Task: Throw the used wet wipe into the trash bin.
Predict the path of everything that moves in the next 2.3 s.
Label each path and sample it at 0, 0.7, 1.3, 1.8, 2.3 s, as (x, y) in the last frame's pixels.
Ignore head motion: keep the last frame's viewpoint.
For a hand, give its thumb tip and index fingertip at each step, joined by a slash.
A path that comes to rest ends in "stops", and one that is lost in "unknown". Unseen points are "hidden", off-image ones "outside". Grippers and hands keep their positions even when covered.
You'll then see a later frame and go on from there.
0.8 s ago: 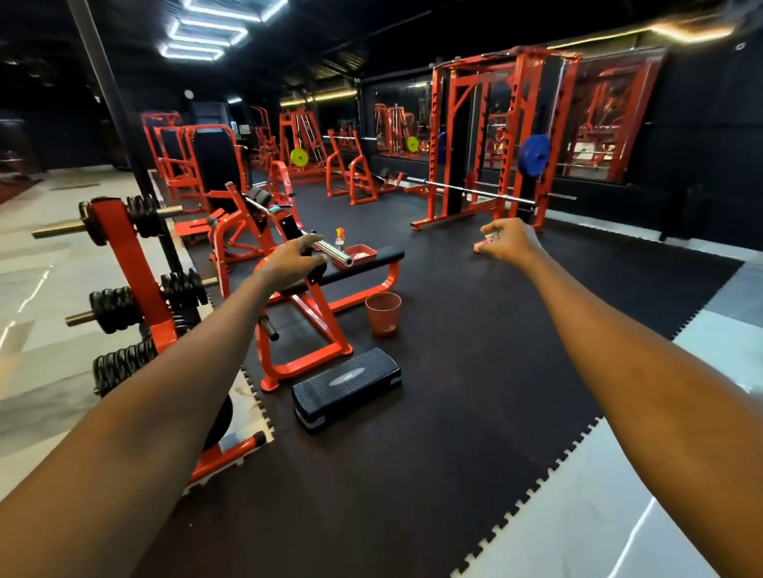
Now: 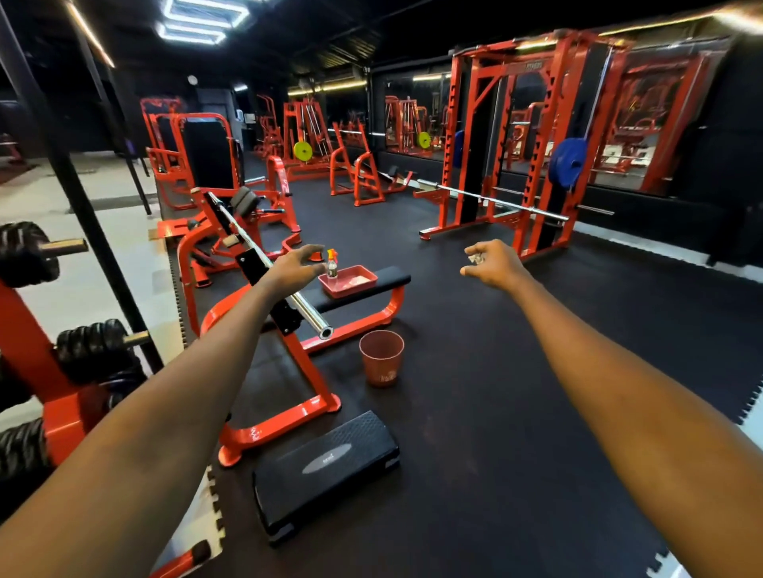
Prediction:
crumpled white wet wipe: (477, 257) (457, 216) (423, 230) (402, 277) (392, 326)
left hand: (329, 269)/(326, 253) (373, 230)/(366, 222) (366, 241)/(360, 237) (368, 282)/(361, 284) (367, 328)/(363, 328)
right hand: (462, 275)/(470, 256) (451, 224)/(452, 215) (420, 236)/(419, 232) (403, 280)/(401, 279) (390, 328)/(389, 328)

